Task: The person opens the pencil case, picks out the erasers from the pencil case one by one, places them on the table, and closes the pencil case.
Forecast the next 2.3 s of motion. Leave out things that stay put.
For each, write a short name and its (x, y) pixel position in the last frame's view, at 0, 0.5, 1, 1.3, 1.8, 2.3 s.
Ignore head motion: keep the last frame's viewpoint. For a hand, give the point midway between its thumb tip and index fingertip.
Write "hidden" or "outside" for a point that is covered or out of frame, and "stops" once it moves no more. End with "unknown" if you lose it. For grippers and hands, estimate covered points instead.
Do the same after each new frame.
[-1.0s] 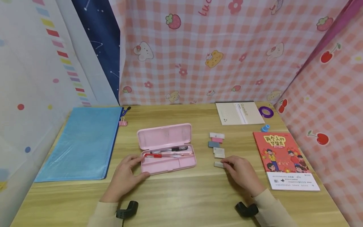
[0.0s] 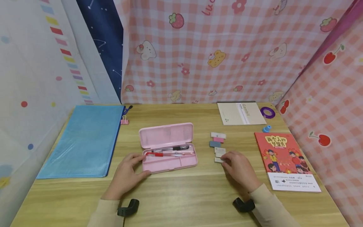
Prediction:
pink pencil case: (168, 149) (168, 149) (168, 150) (168, 153) (168, 157) (169, 157)
left hand: (149, 161) (149, 161) (149, 161) (144, 155) (161, 154) (164, 157)
right hand: (219, 159) (216, 156) (187, 125) (185, 135) (177, 151) (175, 154)

